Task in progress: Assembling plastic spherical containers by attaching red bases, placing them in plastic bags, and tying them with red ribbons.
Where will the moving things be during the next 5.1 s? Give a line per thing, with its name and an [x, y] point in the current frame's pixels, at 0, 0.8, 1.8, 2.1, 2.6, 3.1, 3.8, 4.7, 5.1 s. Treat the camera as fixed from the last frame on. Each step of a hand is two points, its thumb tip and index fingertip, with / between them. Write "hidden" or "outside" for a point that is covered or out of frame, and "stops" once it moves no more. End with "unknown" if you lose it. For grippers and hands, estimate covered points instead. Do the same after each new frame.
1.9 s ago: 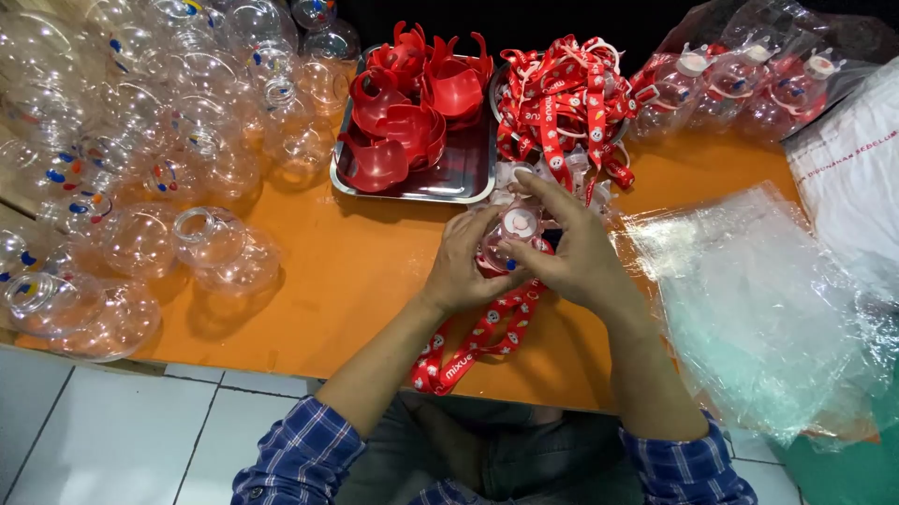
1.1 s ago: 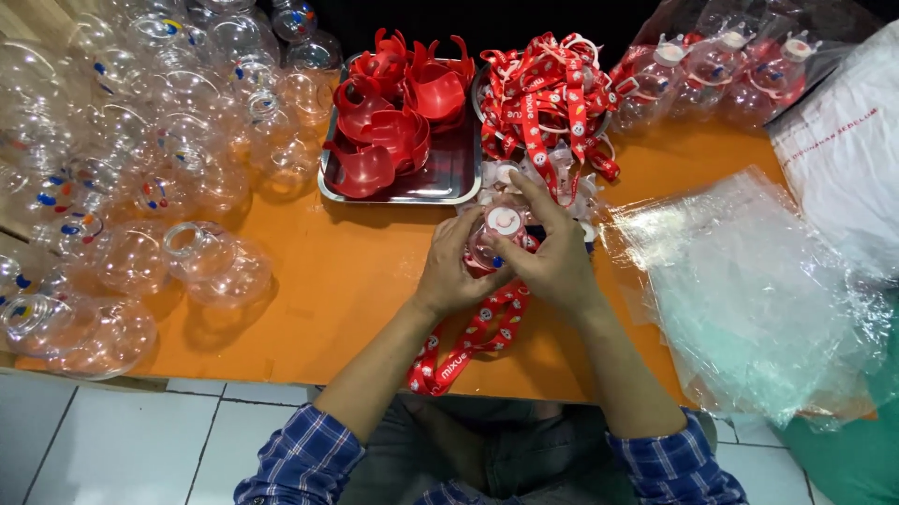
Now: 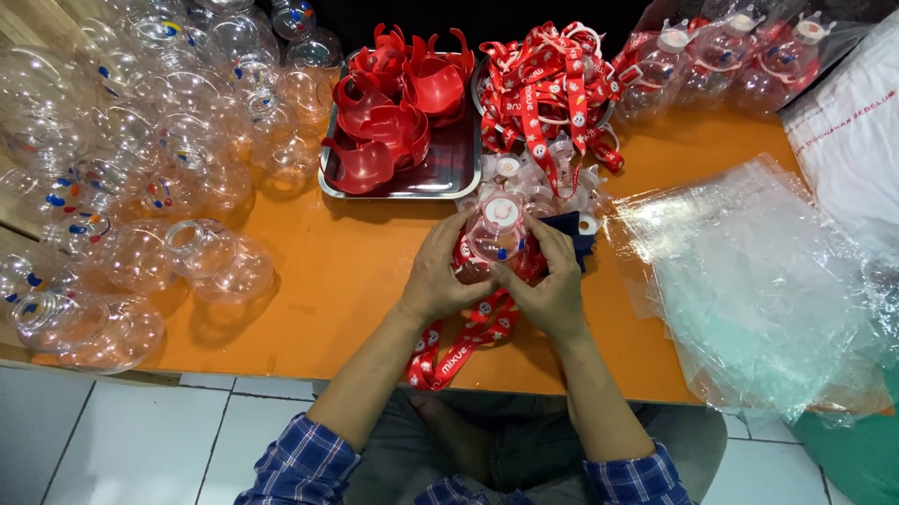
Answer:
clear round bottle with red base and lanyard: [496, 237] [496, 247] [490, 288] [500, 296] [504, 278] [503, 267] stops
left hand: [498, 281]/[476, 213] [458, 257]/[471, 226] [456, 247]/[468, 244] [463, 262]/[467, 307] [475, 255]/[460, 299] [460, 233]/[461, 287] [457, 312]/[455, 284] [422, 295]/[429, 266] [431, 293]/[426, 279]
right hand: [490, 269]/[524, 216] [532, 268]/[526, 233] [495, 333]/[520, 241] [505, 330]/[521, 250] [537, 263]/[533, 285] [541, 255]/[533, 270] [562, 298]/[561, 267] [578, 291]/[574, 263] [574, 314]/[582, 289]

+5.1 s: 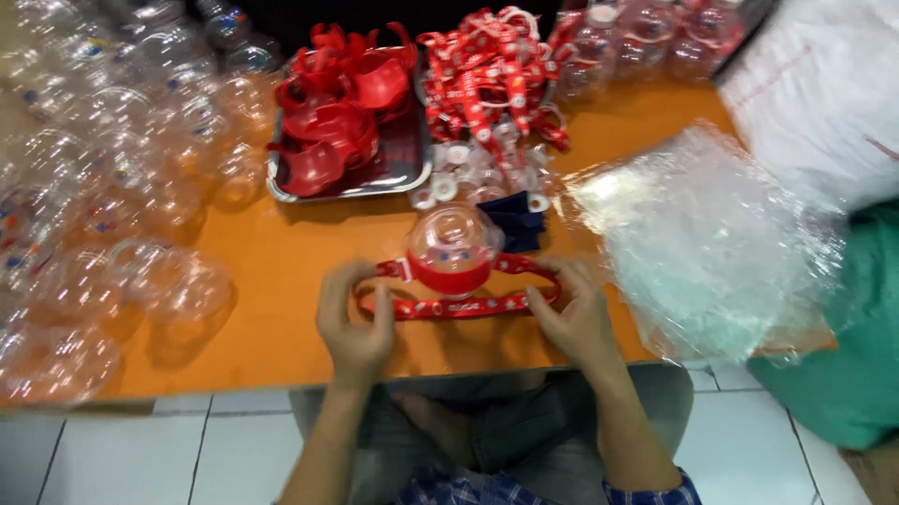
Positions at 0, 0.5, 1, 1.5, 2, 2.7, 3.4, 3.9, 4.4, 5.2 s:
clear plastic bag: hidden hidden hidden [689, 244] [693, 252] [631, 331] [532, 357] [551, 355] [589, 346] [632, 271]
clear plastic bag: hidden hidden hidden hidden hidden hidden [632, 275] [642, 275] [669, 236] [751, 214]
left hand: [382, 283]/[375, 271] [552, 346]/[546, 349] [544, 346]/[540, 347] [545, 348]/[540, 347] [543, 347]/[538, 347] [568, 334]/[578, 331] [477, 368]/[485, 369] [487, 366]/[488, 373] [531, 350]/[537, 349] [607, 262]/[572, 211]
right hand: [527, 288]/[533, 264] [617, 290]/[636, 287] [642, 266]/[652, 249] [678, 259]/[675, 250] [743, 274]/[725, 258] [678, 354]/[673, 336] [592, 319]/[622, 282] [638, 280]/[692, 261] [653, 238]/[665, 245] [739, 239]/[730, 244]

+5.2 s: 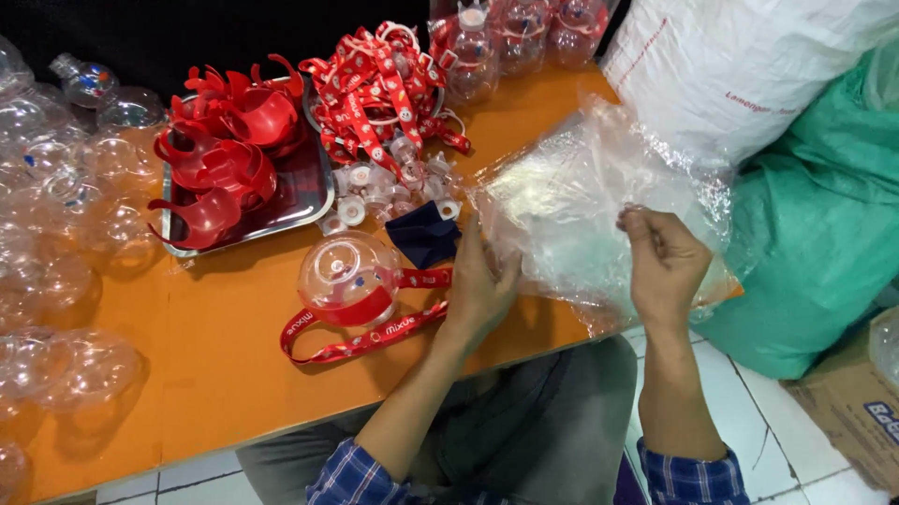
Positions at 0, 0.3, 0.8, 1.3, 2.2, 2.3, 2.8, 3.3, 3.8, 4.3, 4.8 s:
clear plastic bag: [541, 260] [524, 279] [490, 347] [468, 359] [512, 353] [514, 353] [495, 363] [459, 387] [447, 397] [443, 395] [390, 402]
left hand: [516, 255]/[475, 211] [540, 283]/[529, 242] [414, 353]/[441, 339] [384, 372]/[398, 356] [398, 407]/[421, 396] [401, 401]/[417, 380] [431, 340]/[443, 333] [442, 351]/[452, 325] [439, 357]/[448, 327] [434, 357]/[443, 343] [363, 348]/[368, 334]
right hand: [628, 212]/[622, 218] [530, 289]/[529, 290] [573, 301]/[563, 277] [533, 291]/[529, 285] [516, 284]/[515, 276] [513, 297]/[510, 291] [494, 312]/[486, 291] [442, 348]/[438, 320] [446, 324]/[436, 321] [444, 315]/[439, 312] [367, 324]/[376, 273]

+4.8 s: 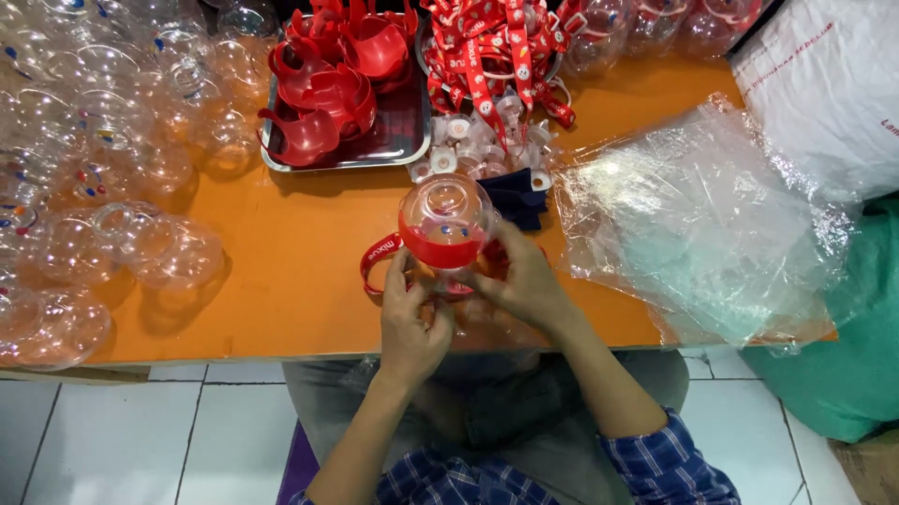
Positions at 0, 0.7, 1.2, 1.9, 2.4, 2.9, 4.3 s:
clear round bottle with red base and lanyard: [447, 224] [423, 169] stops
clear plastic bag: [457, 358] [436, 323] [448, 328] [459, 352] [474, 358] [501, 374] [493, 326]
left hand: [440, 300]/[447, 288] [417, 255]/[422, 243] [431, 268]/[441, 262] [438, 263]/[448, 257] [473, 305]/[477, 258] [462, 294]/[467, 263] [440, 288]/[437, 259]
right hand: [450, 278]/[467, 229] [438, 223]/[443, 175] [462, 289]/[458, 242] [480, 281]/[484, 275] [445, 315]/[457, 275] [476, 296]/[460, 286] [541, 277]/[514, 276]

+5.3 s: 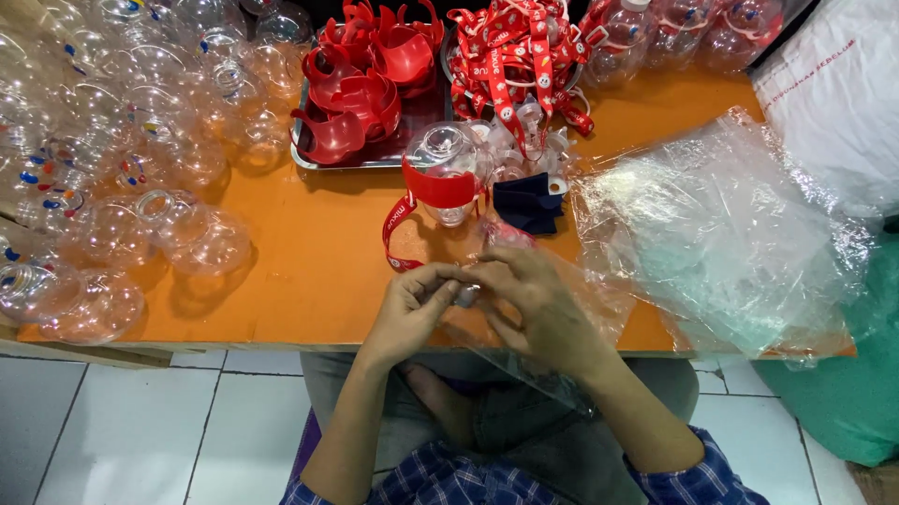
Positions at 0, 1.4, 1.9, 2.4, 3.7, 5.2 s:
clear plastic bag: [541, 330] [532, 381] [476, 340] [475, 353] [430, 281] [432, 298]
left hand: [464, 280]/[478, 274] [464, 286]/[473, 237] [441, 275]/[432, 227] [442, 273]/[438, 219] [403, 145]/[406, 151] [402, 230]/[404, 220]
right hand: [476, 304]/[462, 270] [548, 294]/[551, 295] [544, 298]/[544, 237] [534, 284]/[526, 252] [486, 163]/[483, 168] [473, 260]/[463, 262]

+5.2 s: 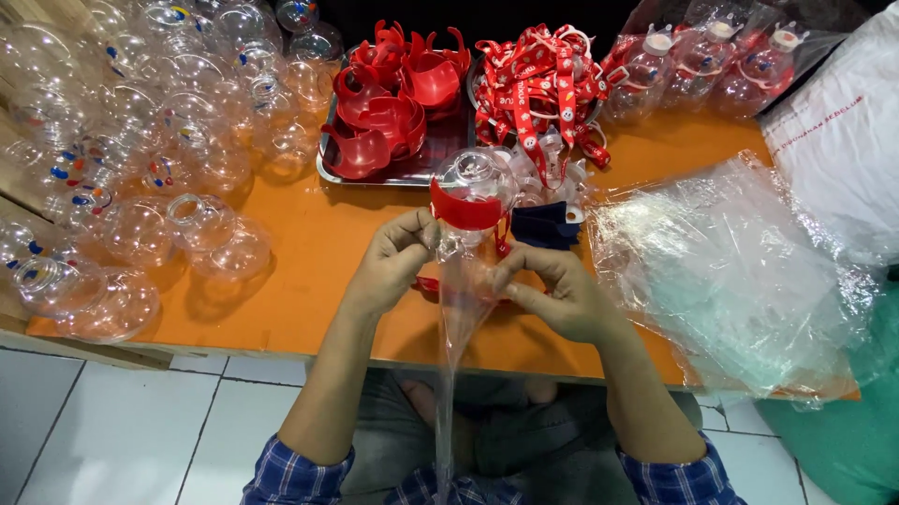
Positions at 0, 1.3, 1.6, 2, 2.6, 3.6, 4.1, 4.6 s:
clear plastic bag: [461, 323] [460, 282] [444, 272] [447, 249] [442, 143] [419, 108] [420, 98] [412, 111]
left hand: [434, 253]/[438, 244] [444, 203]/[445, 206] [437, 178]/[438, 187] [449, 172]/[447, 175] [450, 167]/[452, 168] [459, 172]/[466, 174] [385, 176]/[443, 144] [413, 185]/[443, 160]
right hand: [504, 288]/[494, 290] [502, 213]/[497, 217] [501, 197]/[497, 203] [502, 181]/[501, 184] [495, 166]/[508, 178] [508, 166]/[508, 168] [442, 219]/[510, 133] [441, 237]/[501, 147]

